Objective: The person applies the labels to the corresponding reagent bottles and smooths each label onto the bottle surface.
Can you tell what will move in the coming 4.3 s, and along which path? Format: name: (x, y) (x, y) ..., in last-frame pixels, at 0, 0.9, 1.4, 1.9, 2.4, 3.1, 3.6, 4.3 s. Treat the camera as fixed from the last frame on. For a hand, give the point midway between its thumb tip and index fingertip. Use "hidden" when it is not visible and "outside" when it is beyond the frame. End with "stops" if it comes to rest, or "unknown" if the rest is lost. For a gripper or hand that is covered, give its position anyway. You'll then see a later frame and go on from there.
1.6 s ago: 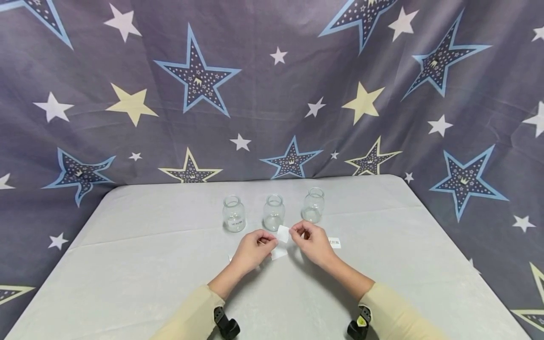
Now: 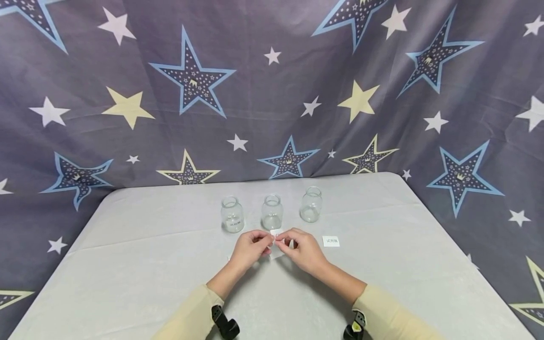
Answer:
white adhesive label: (275, 235) (277, 231) (276, 226) (275, 224) (275, 223) stops
left hand: (266, 238) (265, 235) (265, 230) (264, 229) (264, 227) (262, 226) stops
right hand: (271, 242) (279, 232) (278, 227) (277, 225) (276, 223) stops

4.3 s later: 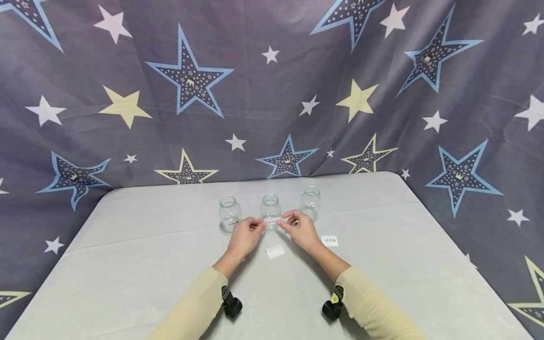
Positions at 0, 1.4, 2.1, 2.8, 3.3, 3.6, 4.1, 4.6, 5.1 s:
left hand: (259, 223) (257, 217) (257, 214) (257, 217) (257, 214) (257, 215) (261, 224) (281, 235) (304, 242)
right hand: (275, 219) (274, 214) (274, 212) (274, 214) (274, 211) (274, 212) (281, 216) (303, 221) (323, 228)

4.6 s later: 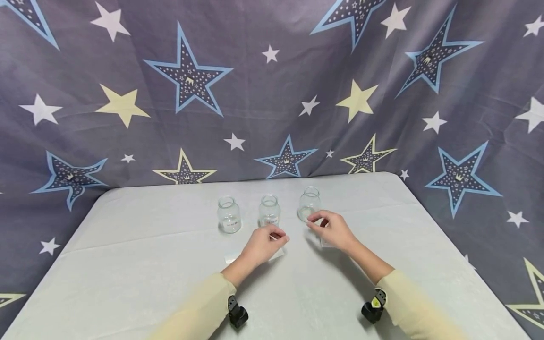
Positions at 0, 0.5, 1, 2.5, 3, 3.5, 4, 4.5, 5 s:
white adhesive label: (326, 244) (326, 244) (329, 242) (329, 243) (328, 242) (324, 239) (321, 237) (315, 232) (314, 238)
left hand: (281, 236) (304, 243) (315, 242) (318, 244) (312, 241) (311, 244) (307, 241) stops
right hand: (302, 222) (323, 229) (327, 238) (324, 243) (323, 243) (319, 239) (316, 238) (312, 234) (308, 237)

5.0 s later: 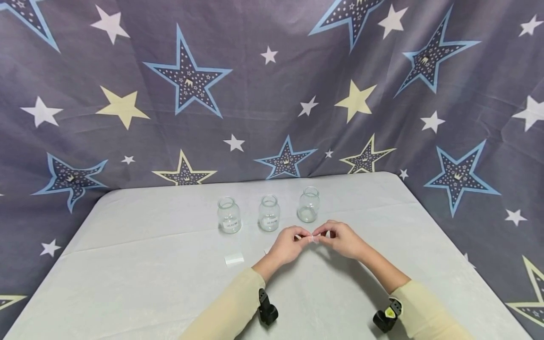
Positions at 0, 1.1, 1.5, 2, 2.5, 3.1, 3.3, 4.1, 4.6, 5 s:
white adhesive label: (314, 237) (315, 231) (317, 228) (323, 224) (329, 222) (326, 222) (325, 223) (321, 224) (314, 226) (312, 228)
left hand: (306, 237) (304, 238) (305, 238) (305, 240) (308, 241) (307, 248) (307, 250) (306, 234) (306, 225) (304, 223)
right hand: (308, 237) (316, 229) (319, 226) (324, 221) (332, 218) (328, 219) (327, 219) (323, 221) (316, 223) (310, 226)

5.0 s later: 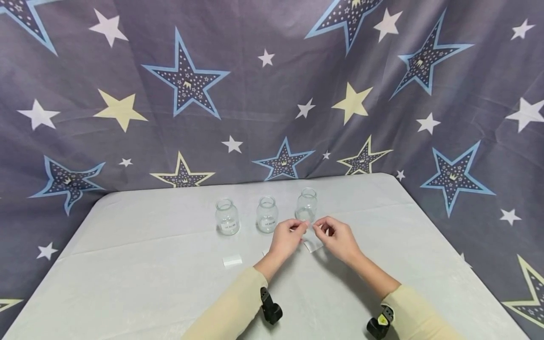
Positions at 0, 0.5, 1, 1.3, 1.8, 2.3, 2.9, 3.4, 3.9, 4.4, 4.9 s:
white adhesive label: (310, 229) (309, 226) (310, 226) (312, 224) (313, 224) (312, 224) (312, 220) (312, 216) stops
left hand: (302, 224) (301, 225) (301, 226) (301, 226) (302, 226) (301, 226) (302, 221) (300, 218) (299, 217) (298, 216) (293, 210)
right hand: (309, 226) (306, 229) (306, 232) (310, 230) (317, 221) (314, 222) (314, 218) (312, 214) (312, 213) (312, 213) (312, 209)

